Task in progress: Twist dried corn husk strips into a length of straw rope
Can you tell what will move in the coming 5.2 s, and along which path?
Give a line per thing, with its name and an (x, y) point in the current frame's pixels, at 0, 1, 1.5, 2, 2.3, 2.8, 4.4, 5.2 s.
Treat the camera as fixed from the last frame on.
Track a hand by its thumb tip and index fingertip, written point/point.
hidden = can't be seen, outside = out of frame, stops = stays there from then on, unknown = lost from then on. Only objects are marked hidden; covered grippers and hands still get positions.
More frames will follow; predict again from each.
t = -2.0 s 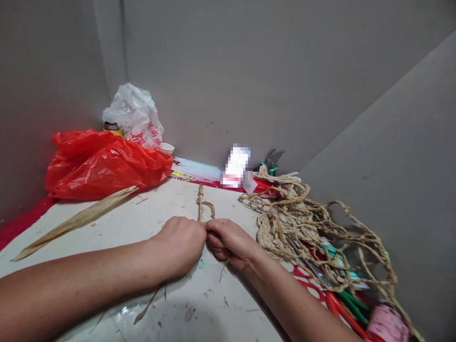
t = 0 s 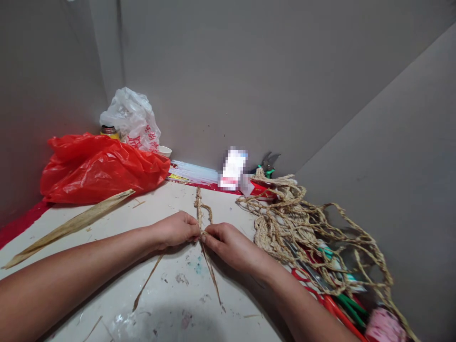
partly twisted corn husk rope: (200, 229) (201, 230) (201, 227) (199, 224) (200, 227) (202, 229) hidden (197, 220)
long dried corn husk strip: (73, 224) (73, 224) (73, 224) (73, 224) (73, 224) (73, 224) (203, 291) (187, 314)
left hand: (202, 235)/(196, 240) (209, 234)/(199, 237) (206, 235)/(199, 239) (194, 250)/(195, 251) (207, 262)/(197, 274) (201, 230)/(197, 243) unknown
right hand: (204, 238)/(213, 249) (207, 220)/(216, 239) (201, 227)/(212, 242) (198, 232)/(214, 245) (198, 233)/(205, 241) (201, 234)/(202, 244) (204, 210)/(206, 182) (192, 250)/(202, 230)

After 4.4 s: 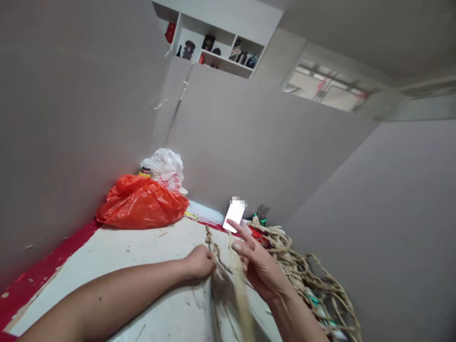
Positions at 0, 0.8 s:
long dried corn husk strip: (241, 290) (221, 325)
right hand: (232, 243)/(227, 223) (214, 277)/(219, 263)

